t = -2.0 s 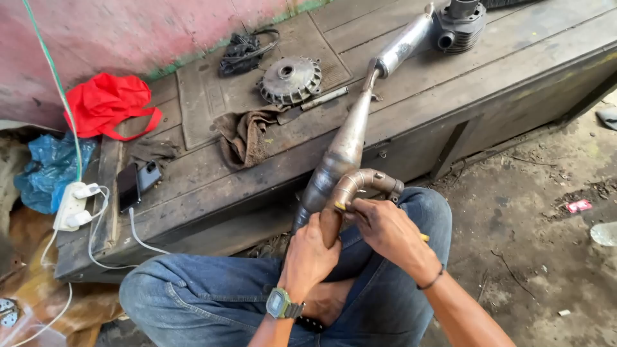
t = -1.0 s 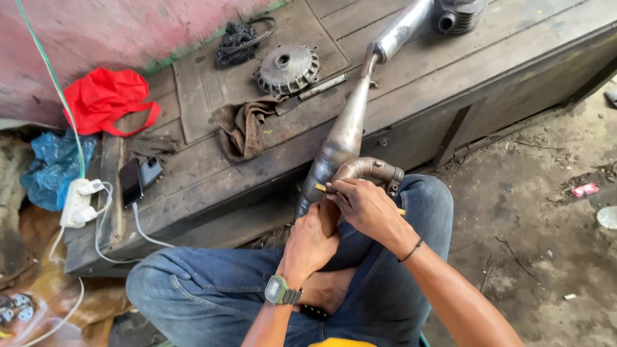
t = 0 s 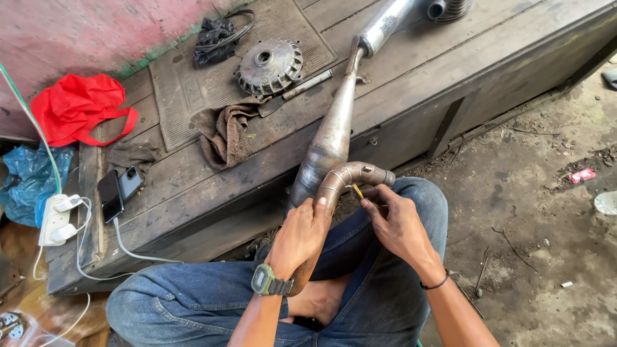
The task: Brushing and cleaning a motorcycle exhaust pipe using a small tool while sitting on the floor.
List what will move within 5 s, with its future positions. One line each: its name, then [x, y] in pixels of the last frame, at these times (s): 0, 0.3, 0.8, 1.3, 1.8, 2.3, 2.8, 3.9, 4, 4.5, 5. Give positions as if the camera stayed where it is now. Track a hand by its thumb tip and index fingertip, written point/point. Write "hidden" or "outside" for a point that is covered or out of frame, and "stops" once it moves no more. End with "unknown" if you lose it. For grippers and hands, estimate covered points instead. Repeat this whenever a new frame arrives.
metal motorcycle exhaust pipe: [327, 154] [326, 155] [323, 157] [316, 161] [319, 162] [306, 167] [294, 178] [318, 163] [320, 161] [323, 160] [316, 161]
small yellow brush: [362, 196] [360, 197] [356, 199] [323, 244] [339, 217] [364, 220] [360, 203] [364, 196] [353, 216] [357, 202] [358, 184]
left hand: [321, 199]/[316, 209] [312, 200]/[318, 206] [331, 240]/[316, 232] [322, 266]/[307, 258] [325, 260]/[305, 240] [306, 249]/[306, 257] [298, 255]/[306, 240] [303, 242]/[306, 236] [302, 241]/[304, 233] [305, 246]/[304, 234] [327, 271]/[308, 237]
right hand: [363, 198]/[360, 195] [362, 198]/[359, 193] [358, 207]/[352, 193] [334, 256]/[332, 261] [339, 225]/[336, 209] [369, 201]/[359, 202] [344, 197]/[344, 194] [347, 194]/[346, 189] [332, 225]/[333, 224] [337, 205]/[339, 213] [333, 193]/[332, 187]

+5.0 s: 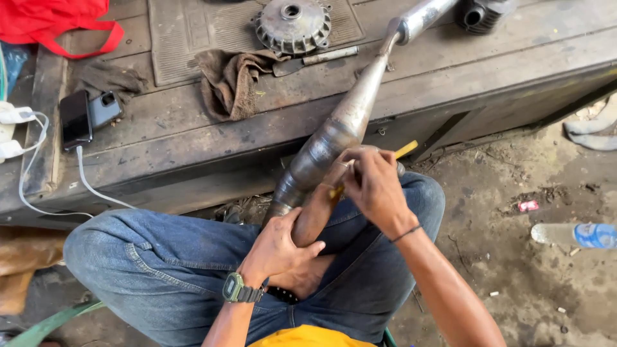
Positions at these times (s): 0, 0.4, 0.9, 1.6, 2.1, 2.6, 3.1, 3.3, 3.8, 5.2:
metal motorcycle exhaust pipe: [335, 135] [325, 138] [322, 137] [319, 136] [318, 134] [317, 132] stops
small yellow brush: [376, 168] [349, 193] [362, 174] [358, 171] [327, 177] [322, 164] [335, 152] [329, 164] [320, 182] [333, 190]
left hand: [326, 247]/[306, 211] [323, 247]/[308, 211] [315, 242]/[310, 213] [315, 242]/[305, 225] [315, 241]/[304, 224] [315, 241]/[303, 226] [314, 242]/[303, 235] [314, 242]/[306, 230] [307, 239]/[304, 235] [310, 242]/[300, 236]
right hand: [348, 171]/[348, 165] [318, 206]/[323, 207] [338, 179]/[346, 188] [337, 180]/[337, 183] [302, 194]/[297, 185] [298, 190]/[300, 189] [305, 169]/[307, 162] [307, 185]/[303, 173] [297, 197]/[299, 194] [307, 199]/[310, 197]

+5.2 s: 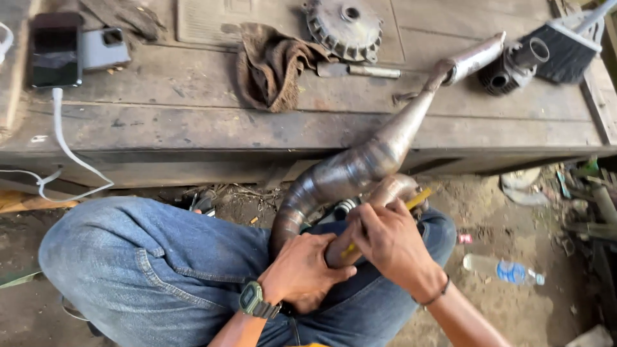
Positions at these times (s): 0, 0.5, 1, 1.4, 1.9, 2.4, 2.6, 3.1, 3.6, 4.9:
small yellow brush: [388, 222] [409, 216] [425, 211] [398, 235] [397, 232] [416, 224] [422, 211] [408, 226] [402, 242] [408, 220]
left hand: [354, 271]/[333, 257] [355, 271]/[332, 259] [355, 269]/[336, 245] [353, 273]/[335, 260] [356, 271]/[328, 263] [354, 271]/[336, 255] [353, 270]/[334, 249] [354, 272]/[337, 250] [352, 273]/[339, 261] [354, 271]/[334, 248]
right hand: [355, 224]/[359, 223] [378, 215]/[388, 227] [395, 202]/[396, 200] [367, 232]/[366, 230] [363, 231]/[363, 226] [386, 217]/[391, 232] [395, 201]/[399, 199] [384, 219]/[394, 235] [370, 238]/[375, 246] [397, 212]/[402, 219]

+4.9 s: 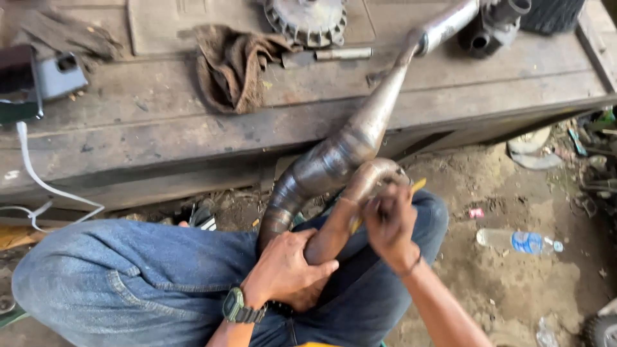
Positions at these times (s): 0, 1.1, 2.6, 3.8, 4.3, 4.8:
small yellow brush: [389, 204] [385, 222] [401, 206] [370, 215] [400, 188] [400, 191]
left hand: [336, 265]/[317, 243] [336, 268]/[325, 258] [334, 267]/[319, 251] [333, 269]/[310, 259] [332, 266]/[315, 247] [333, 267]/[316, 233]
right hand: [377, 198]/[383, 204] [354, 225]/[361, 228] [373, 200]/[377, 202] [336, 218]/[337, 217] [376, 180]/[380, 180] [379, 184]/[383, 184]

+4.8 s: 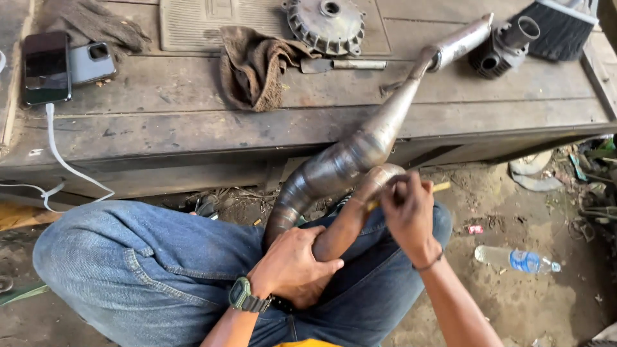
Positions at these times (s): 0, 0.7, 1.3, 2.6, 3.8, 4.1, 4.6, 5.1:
metal motorcycle exhaust pipe: [364, 148] [369, 151] [368, 151] [362, 158] [365, 154] [381, 159] [370, 156] [373, 155]
small yellow brush: [410, 195] [429, 196] [526, 341] hidden hidden [440, 265] [424, 254] [457, 259]
left hand: [341, 263]/[324, 230] [343, 267]/[331, 238] [343, 266]/[326, 235] [343, 271]/[327, 245] [343, 269]/[326, 247] [338, 269]/[335, 261] [337, 273]/[322, 251] [340, 275]/[335, 250]
right hand: [390, 186]/[393, 187] [385, 212]/[387, 219] [369, 311]/outside [298, 272]/[320, 300] [364, 308]/[366, 328] [324, 308]/[332, 335] [295, 339]/outside [326, 311]/[338, 313]

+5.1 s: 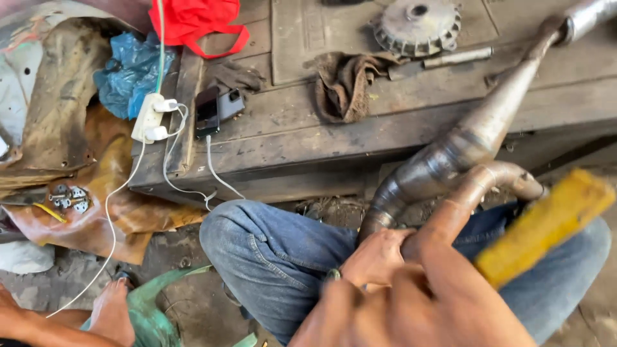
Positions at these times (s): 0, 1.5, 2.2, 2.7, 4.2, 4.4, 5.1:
small yellow brush: [530, 238] [507, 212] [501, 201] [488, 217] [494, 197] [482, 204] [515, 193]
right hand: [379, 273]/[397, 285] [470, 210]/[472, 204] [460, 198]/[472, 203] [449, 215]/[450, 208] [456, 190]/[467, 185] [446, 201]/[450, 198] [483, 186]/[491, 187]

